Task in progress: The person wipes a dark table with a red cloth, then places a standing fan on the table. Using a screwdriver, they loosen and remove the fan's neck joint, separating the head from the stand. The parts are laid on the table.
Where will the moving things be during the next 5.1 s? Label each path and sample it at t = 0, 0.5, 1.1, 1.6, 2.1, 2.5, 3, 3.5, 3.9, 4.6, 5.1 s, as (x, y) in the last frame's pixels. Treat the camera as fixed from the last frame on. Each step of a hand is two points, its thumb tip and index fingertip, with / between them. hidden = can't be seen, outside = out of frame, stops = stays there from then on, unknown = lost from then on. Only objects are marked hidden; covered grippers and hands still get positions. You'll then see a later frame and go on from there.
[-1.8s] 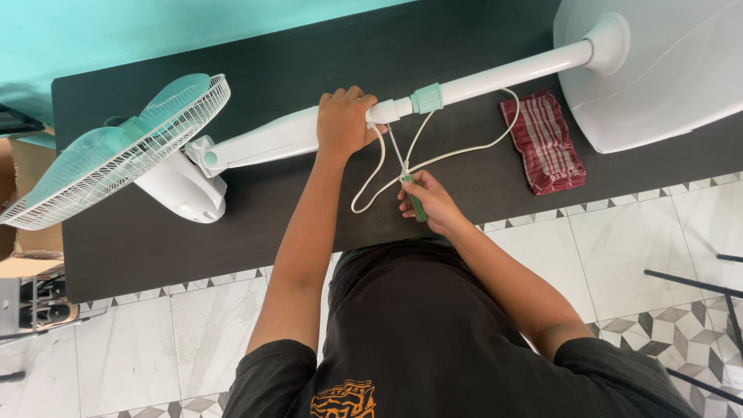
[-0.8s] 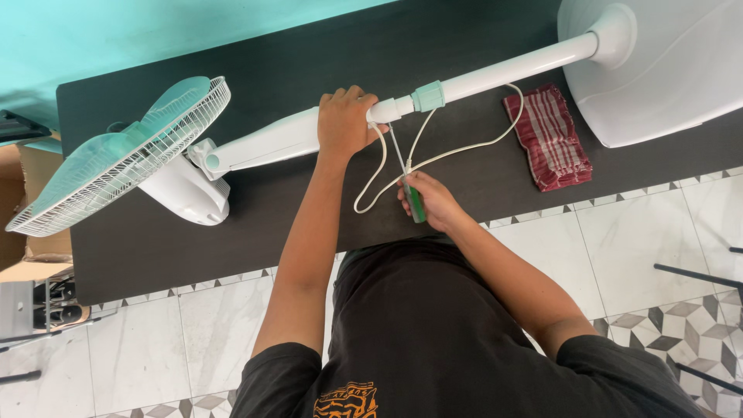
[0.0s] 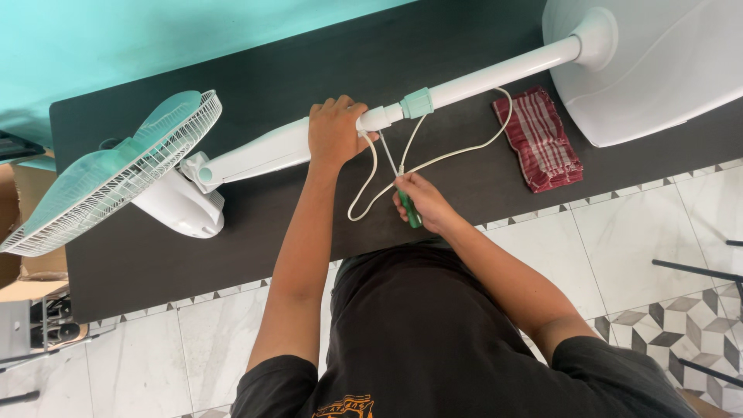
left hand: (375, 137)/(364, 114) (374, 136)/(364, 113) (376, 137)/(364, 114) (376, 137)/(364, 113) (376, 137)/(365, 115) (376, 139)/(364, 114) (375, 140)/(365, 115) (367, 144)/(365, 102) (356, 172)/(363, 177) (376, 135)/(383, 138) (378, 135)/(382, 136)
right hand: (398, 180)/(395, 187) (397, 179)/(395, 185) (396, 180)/(397, 182) (397, 180)/(396, 185) (400, 171)/(389, 184) (396, 174)/(391, 179) (394, 175)/(394, 177) (396, 169)/(391, 178) (396, 169)/(391, 176) (393, 193)/(384, 184) (407, 190)/(385, 206)

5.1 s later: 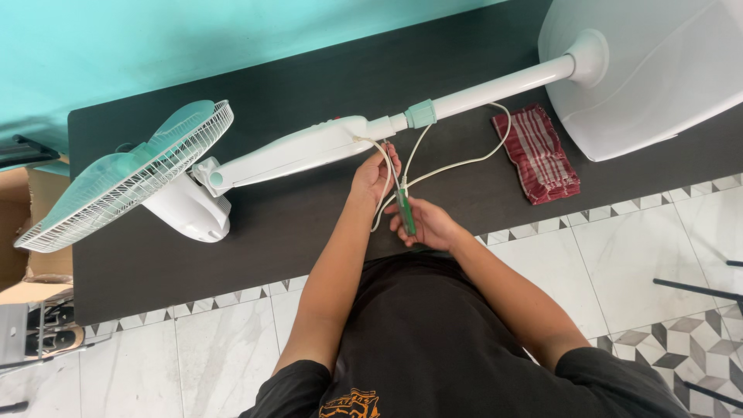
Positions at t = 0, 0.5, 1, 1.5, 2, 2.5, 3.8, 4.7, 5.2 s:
right hand: (410, 196)/(389, 211) (407, 203)/(408, 205) (413, 199)/(396, 206) (408, 198)/(410, 199) (409, 201)/(401, 204) (410, 201)/(397, 203) (407, 197)/(406, 198) (404, 199)/(407, 194) (407, 199)/(401, 199)

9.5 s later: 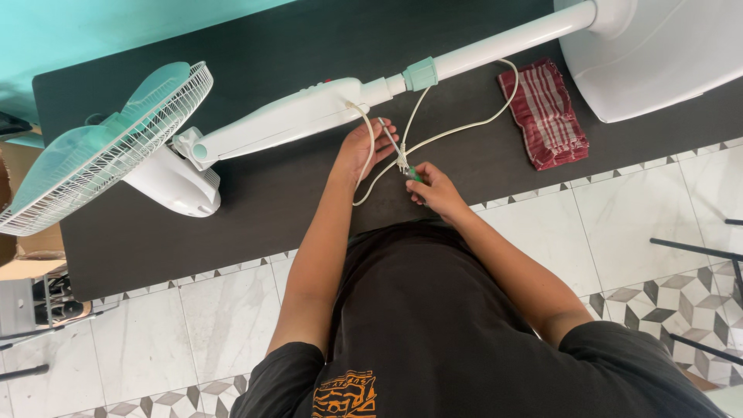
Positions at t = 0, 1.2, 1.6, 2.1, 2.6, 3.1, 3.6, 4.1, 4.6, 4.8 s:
green-handled screwdriver: (410, 171) (426, 166) (444, 151) (449, 151) (422, 158) (418, 157) stops
small silver screw: (380, 121) (390, 165) (424, 177) (350, 178) (363, 173) (386, 169) (399, 172) (402, 172) (408, 165) (401, 125)
white power cord with plug: (434, 138) (434, 138) (433, 139) (375, 149) (333, 160) stops
left hand: (379, 125)/(386, 124) (388, 166)/(389, 163) (419, 182)/(415, 177) (347, 181)/(345, 175) (360, 177)/(356, 173) (383, 170)/(387, 167) (394, 173)/(398, 171) (397, 174)/(403, 175) (398, 169)/(397, 163) (392, 159)/(388, 147)
right hand: (408, 183)/(411, 179) (425, 174)/(431, 164) (438, 156)/(445, 152) (442, 158)/(449, 154) (419, 168)/(429, 160) (411, 169)/(416, 151) (398, 170)/(398, 162) (405, 173)/(405, 168) (409, 164)/(411, 160) (406, 129)/(408, 124)

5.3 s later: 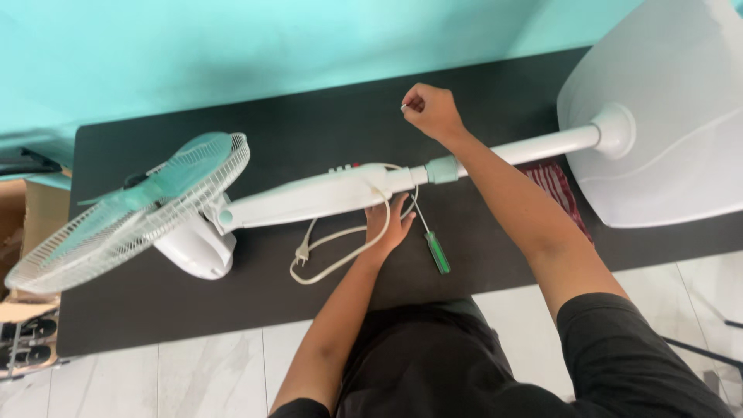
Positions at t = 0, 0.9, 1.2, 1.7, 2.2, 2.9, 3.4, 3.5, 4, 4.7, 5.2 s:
small silver screw: (404, 107) hidden hidden hidden hidden (366, 79) stops
left hand: (412, 216)/(404, 193) (415, 201)/(404, 180) (415, 203)/(398, 174) (416, 205)/(401, 177) (416, 205)/(403, 176) (417, 205)/(399, 175) (414, 220)/(403, 188) (417, 236)/(410, 205) (388, 223)/(383, 217) (354, 198)/(352, 159) (352, 200)/(352, 160)
right hand: (404, 109)/(407, 105) (344, 115)/(325, 107) (347, 115)/(341, 118) (373, 93)/(371, 95) (374, 97)/(362, 96) (394, 103)/(376, 105) (425, 118)/(429, 110) (436, 130)/(445, 119) (442, 223)/(449, 211) (471, 157)/(470, 143) (461, 157)/(466, 150)

